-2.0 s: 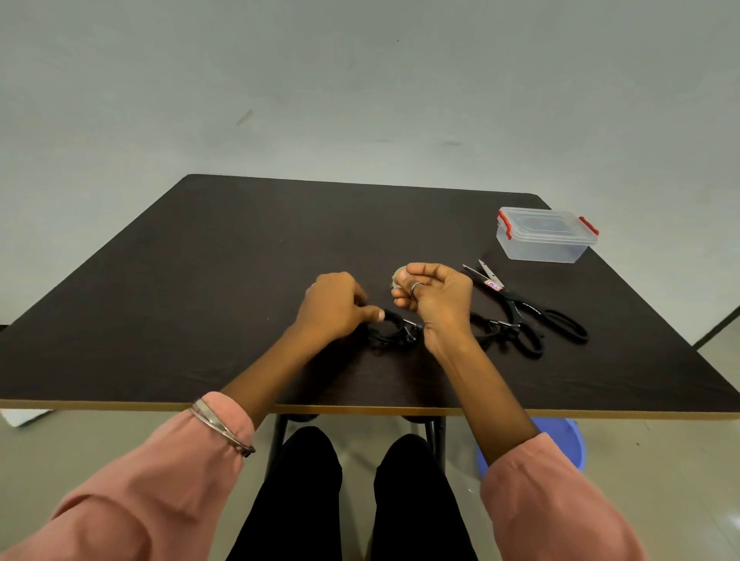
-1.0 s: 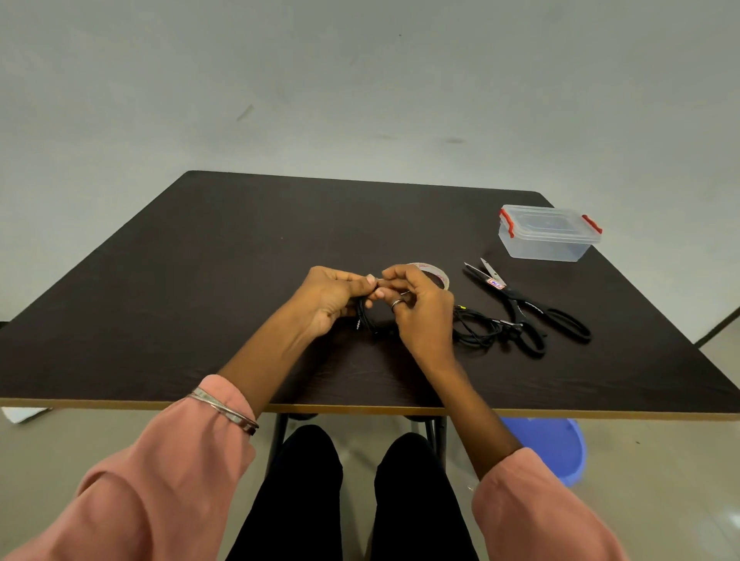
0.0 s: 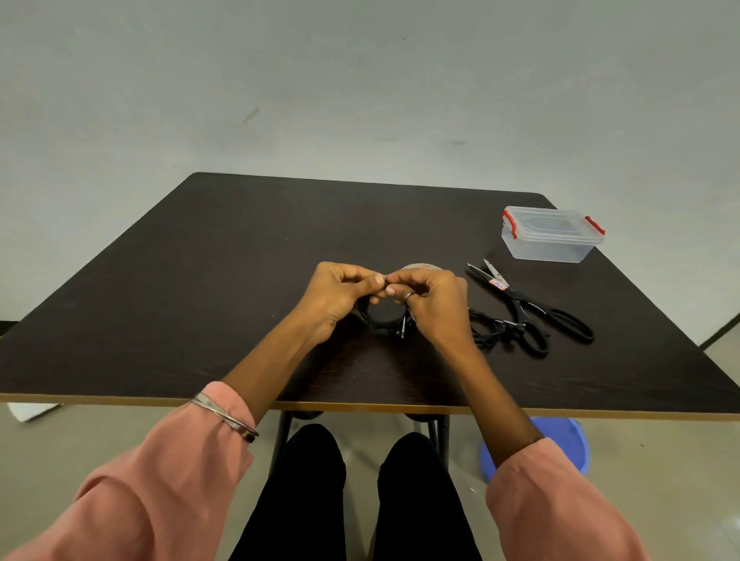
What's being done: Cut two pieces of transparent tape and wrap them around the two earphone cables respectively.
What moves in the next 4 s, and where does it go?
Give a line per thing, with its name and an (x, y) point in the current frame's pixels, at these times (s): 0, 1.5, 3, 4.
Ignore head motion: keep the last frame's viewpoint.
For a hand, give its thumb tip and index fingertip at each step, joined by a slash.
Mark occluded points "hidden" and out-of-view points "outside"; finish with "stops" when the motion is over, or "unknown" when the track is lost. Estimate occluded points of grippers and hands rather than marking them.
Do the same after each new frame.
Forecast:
left hand: (382, 280)/(385, 281) (390, 286)/(395, 278) (396, 291)/(399, 289) (383, 274)/(387, 289)
right hand: (394, 286)/(388, 277) (392, 298)/(400, 264) (401, 283)/(415, 245) (396, 284)/(396, 265)

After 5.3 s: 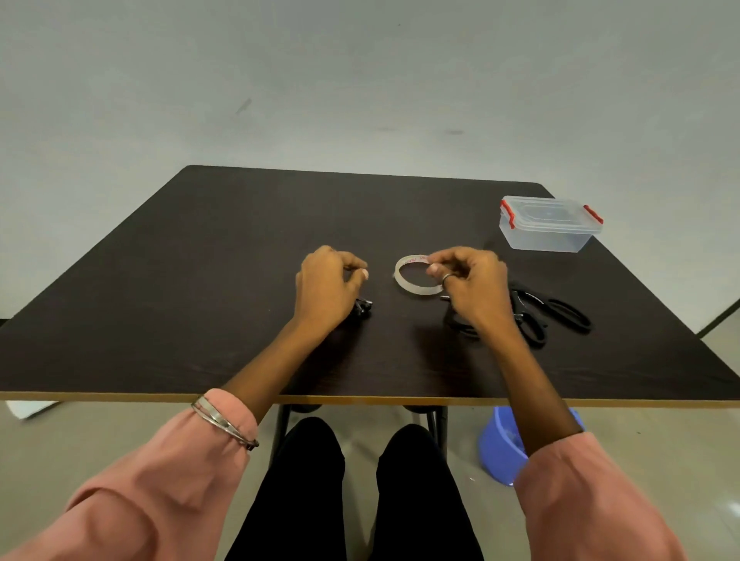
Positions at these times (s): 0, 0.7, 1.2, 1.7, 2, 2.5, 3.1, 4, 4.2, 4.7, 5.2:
roll of transparent tape: (419, 274) (425, 266) (437, 260) (444, 259) (445, 266) stops
black-handled scissors: (527, 303) (527, 303) (527, 303) (527, 303) (527, 303) (519, 295) (507, 243) (437, 265) (435, 264) (434, 259) (433, 258)
left hand: (361, 269)/(364, 265) (388, 274)/(386, 277) (378, 268)/(374, 272) (384, 270)/(379, 272) (382, 269)/(379, 272) (383, 269)/(379, 272) (382, 263)/(376, 267) (375, 252)/(366, 252) (375, 253)/(367, 254) (370, 253)/(363, 258) (356, 250)/(359, 260)
right hand: (435, 267)/(428, 263) (425, 279)/(427, 281) (457, 270)/(443, 270) (464, 286)/(449, 265) (546, 322)/(558, 299) (525, 321)/(545, 302) (522, 263)/(534, 224) (464, 263)/(454, 224) (466, 246)/(452, 220) (473, 250)/(458, 220) (458, 283)/(462, 231)

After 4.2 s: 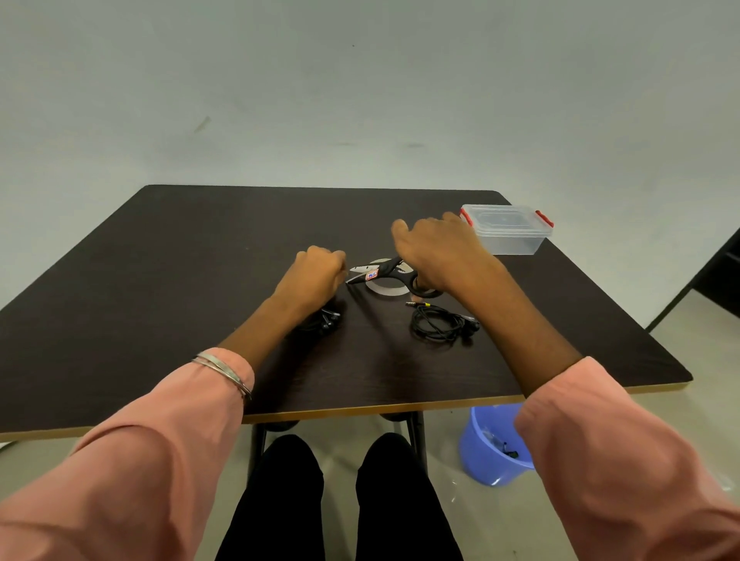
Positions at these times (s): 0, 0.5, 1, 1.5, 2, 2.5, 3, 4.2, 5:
black-handled scissors: (393, 274) (391, 270) (392, 269) (390, 273) (390, 272) (397, 263) (461, 268) (521, 311) (521, 311)
piece of transparent tape: hidden hidden (334, 267) hidden hidden hidden (364, 272) (413, 274) (433, 283)
left hand: (340, 266)/(332, 267) (335, 266)/(329, 272) (321, 264)/(324, 273) (344, 301)/(346, 305) (347, 299)/(350, 306) (351, 297)/(350, 304) (356, 288)/(359, 291) (404, 270)/(401, 275) (433, 315)/(435, 306)
right hand: (425, 255)/(410, 231) (431, 259)/(416, 230) (421, 291)/(421, 241) (391, 305)/(412, 252) (395, 299)/(414, 250) (396, 289)/(422, 241) (451, 296)/(486, 263) (417, 274)/(419, 260) (494, 276)/(494, 254)

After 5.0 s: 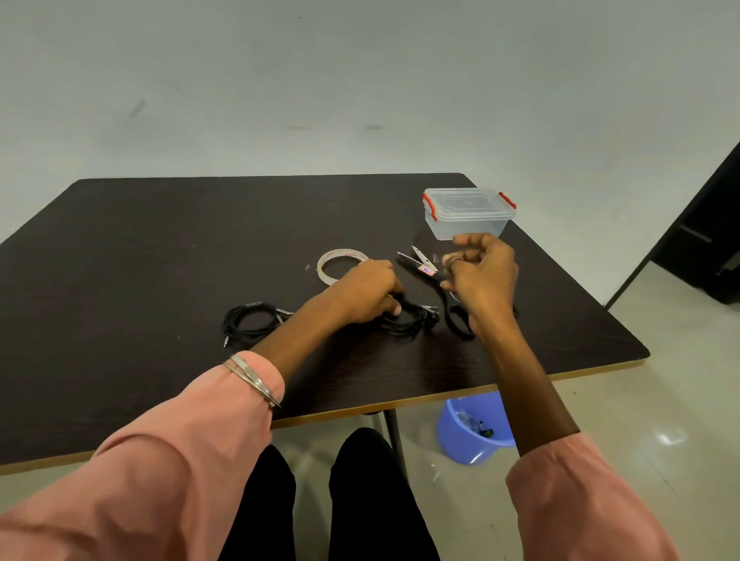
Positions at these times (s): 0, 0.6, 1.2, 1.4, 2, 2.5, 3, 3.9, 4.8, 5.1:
coiled black earphones with yellow band: (406, 318) (392, 305) (371, 291) (365, 286) (365, 289) (370, 292) (374, 293) (353, 300) (341, 295) (345, 303)
piece of transparent tape: (392, 275) (408, 280) (378, 259) (374, 257) (367, 261) (370, 273) (370, 275) (360, 275) (349, 284) (347, 282)
left hand: (396, 308)/(399, 297) (388, 286)/(391, 287) (376, 266)/(378, 264) (369, 262)/(372, 262) (362, 263)/(367, 263) (363, 271)/(368, 250) (365, 270)/(371, 264) (353, 283)/(357, 284) (337, 270)/(339, 281) (342, 279)/(347, 282)
right hand: (456, 264)/(455, 241) (419, 270)/(426, 249) (390, 272)/(388, 227) (384, 284)/(386, 224) (374, 261)/(368, 252) (378, 277)/(371, 275) (367, 287)/(365, 280) (371, 274)/(370, 269) (365, 283)/(355, 243) (352, 282)/(346, 263)

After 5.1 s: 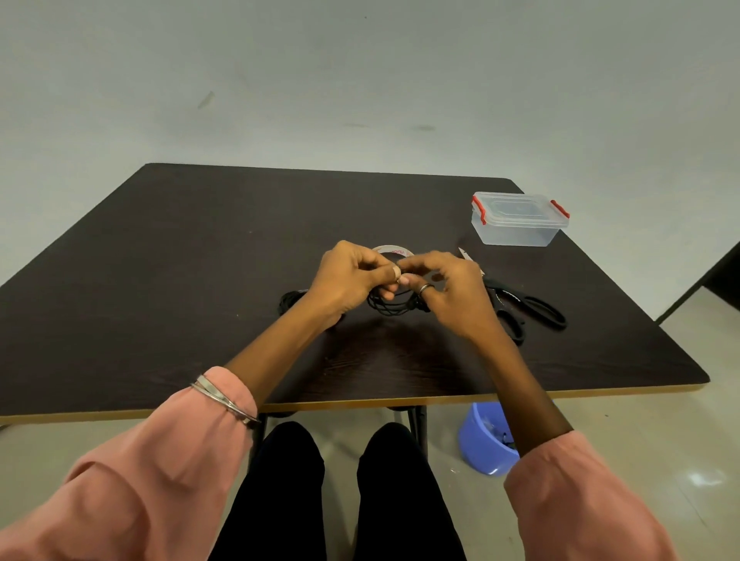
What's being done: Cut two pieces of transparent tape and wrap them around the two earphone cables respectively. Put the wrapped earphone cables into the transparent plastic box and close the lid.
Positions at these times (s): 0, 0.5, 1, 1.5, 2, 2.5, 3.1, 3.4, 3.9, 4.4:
coiled black earphones with yellow band: (395, 296) (404, 295) (400, 302) (388, 322) (397, 324) stops
roll of transparent tape: (392, 257) (392, 257) (392, 257) (392, 257) (389, 262) (414, 263) (438, 286) stops
clear plastic box with red latches: (518, 226) (518, 226) (518, 226) (518, 226) (518, 226) (518, 226) (518, 226) (518, 226) (495, 212) (361, 227)
clear plastic lid: (519, 209) (519, 209) (519, 209) (519, 209) (519, 209) (519, 209) (519, 209) (519, 209) (497, 193) (361, 202)
left hand: (395, 273)/(399, 277) (400, 267)/(404, 274) (383, 267)/(380, 275) (335, 275)/(337, 270) (339, 264)/(342, 259) (339, 260)/(344, 259) (411, 228)/(415, 230) (468, 206)/(472, 215) (453, 189)/(451, 196) (317, 196)/(311, 201)
right hand: (405, 276)/(400, 257) (419, 269)/(413, 250) (418, 289)/(410, 285) (396, 303)/(401, 307) (405, 275)/(403, 267) (425, 272)/(415, 270) (530, 214)/(527, 224) (548, 215)/(581, 215) (542, 199)/(542, 204) (408, 205)/(416, 215)

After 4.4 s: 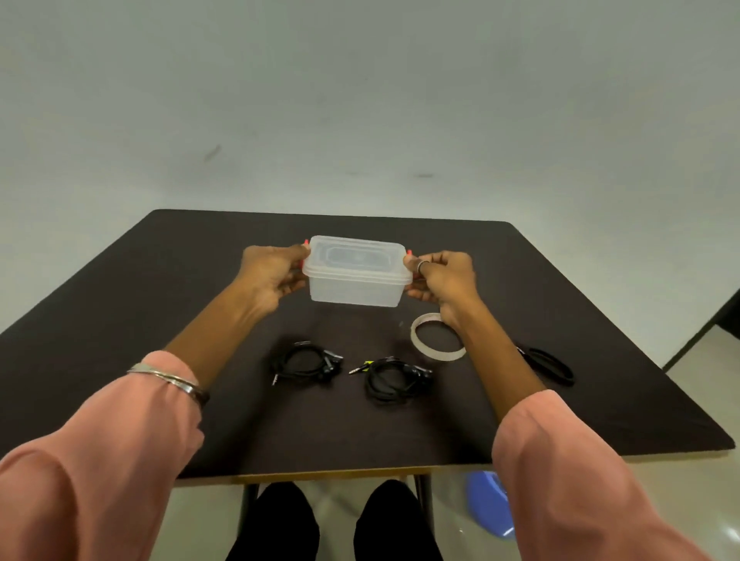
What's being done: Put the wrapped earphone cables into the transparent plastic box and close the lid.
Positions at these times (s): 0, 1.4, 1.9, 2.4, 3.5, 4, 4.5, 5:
coiled black earphones: (306, 363) (306, 363) (306, 363) (306, 363) (287, 283) (302, 294) stops
coiled black earphones with yellow band: (395, 379) (395, 379) (395, 379) (395, 379) (357, 277) (362, 266) (321, 288) (329, 292)
clear plastic box with red latches: (357, 279) (313, 303) stops
clear plastic lid: (357, 257) (306, 274) (391, 265) (383, 280) stops
left hand: (315, 248)/(308, 252) (301, 319)/(268, 258) (294, 321)/(273, 266) (288, 298)/(242, 247) (278, 261)/(272, 266) (295, 284)/(269, 276) (266, 263)/(275, 259) (263, 266)/(270, 268)
right hand: (406, 256)/(414, 265) (355, 282)/(351, 275) (424, 269)/(429, 276) (409, 286)/(405, 291) (373, 261)/(362, 254) (374, 251)/(365, 249) (314, 268)/(310, 270) (328, 289)/(340, 274)

